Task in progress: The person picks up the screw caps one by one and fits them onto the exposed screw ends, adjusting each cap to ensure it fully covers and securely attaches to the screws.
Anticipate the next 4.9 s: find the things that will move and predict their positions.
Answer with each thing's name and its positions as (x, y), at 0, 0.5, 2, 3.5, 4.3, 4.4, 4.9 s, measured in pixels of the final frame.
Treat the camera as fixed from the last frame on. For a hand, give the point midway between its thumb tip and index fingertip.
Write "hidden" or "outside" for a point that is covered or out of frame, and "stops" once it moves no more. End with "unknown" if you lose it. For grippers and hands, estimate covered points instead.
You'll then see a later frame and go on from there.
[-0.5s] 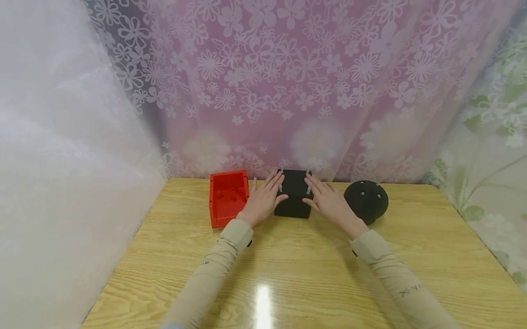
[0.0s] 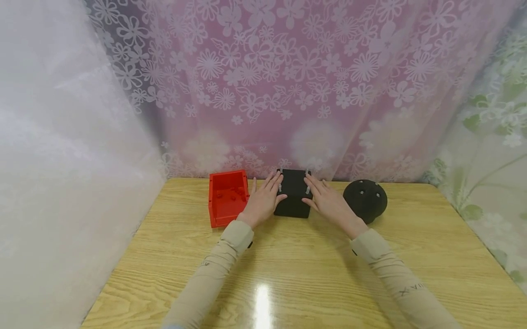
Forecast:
black box with four screws: (293, 193) (294, 196) (294, 207) (295, 218) stops
left hand: (290, 185) (291, 188) (292, 201) unknown
right hand: (309, 190) (310, 193) (311, 205) (313, 217) stops

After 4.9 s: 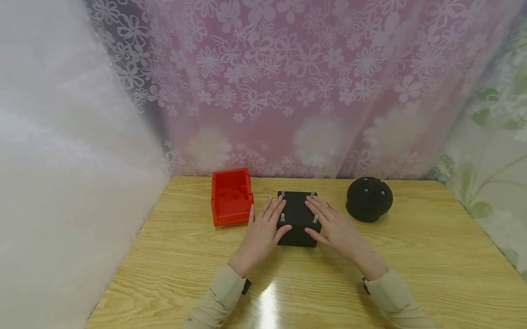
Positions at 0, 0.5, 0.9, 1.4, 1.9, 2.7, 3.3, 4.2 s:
red screw cap: (236, 196) hidden hidden hidden hidden (244, 185) (246, 185) (272, 187)
left hand: (294, 214) (276, 194) (252, 176) (243, 189) (240, 192) (249, 188) (253, 185) (280, 183)

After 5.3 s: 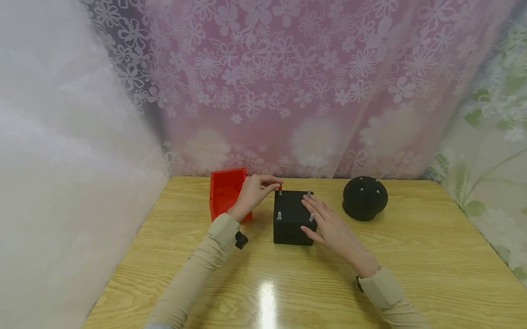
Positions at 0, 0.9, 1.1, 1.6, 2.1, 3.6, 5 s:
left hand: (287, 183) (284, 186) (276, 180) (252, 174) (248, 176) (248, 193) (252, 183)

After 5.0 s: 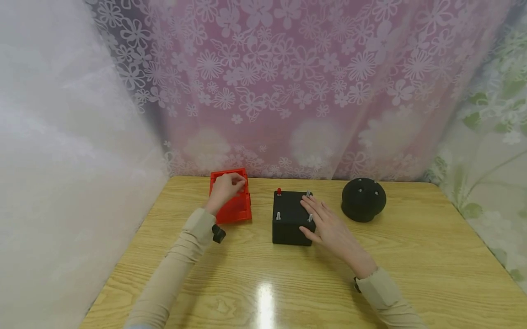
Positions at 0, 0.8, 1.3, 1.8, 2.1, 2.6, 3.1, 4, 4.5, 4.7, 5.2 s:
red screw cap: (245, 183) (284, 177) (304, 183) (308, 188) stops
left hand: (252, 183) (290, 176) (311, 181) (314, 185) (315, 186) (315, 189) (301, 172) (250, 162) (246, 177) (246, 181) (246, 188)

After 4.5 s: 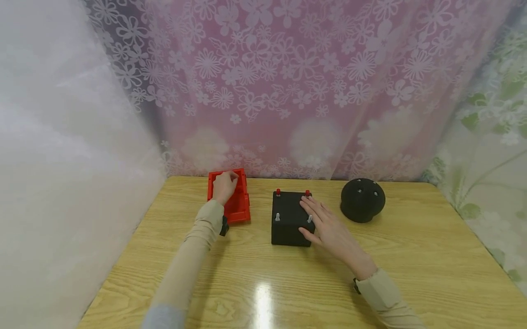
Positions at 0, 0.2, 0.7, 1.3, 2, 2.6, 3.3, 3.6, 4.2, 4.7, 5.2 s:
red screw cap: hidden hidden hidden hidden (236, 182) (239, 183) (255, 194) (265, 200) (271, 206) (274, 211) (277, 213)
left hand: (244, 178) (245, 182) (245, 189) (241, 189) (243, 180) (246, 181) (263, 191) (271, 196) (276, 203) (278, 207) (283, 209)

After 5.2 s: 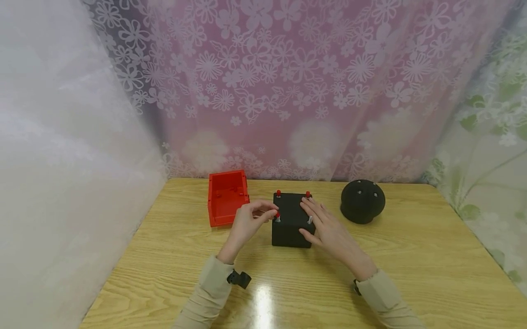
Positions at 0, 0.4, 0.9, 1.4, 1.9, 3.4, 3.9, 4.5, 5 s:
left hand: (283, 210) (285, 212) (286, 214) (270, 199) (250, 183) (244, 192) (244, 189) (244, 182) (247, 183)

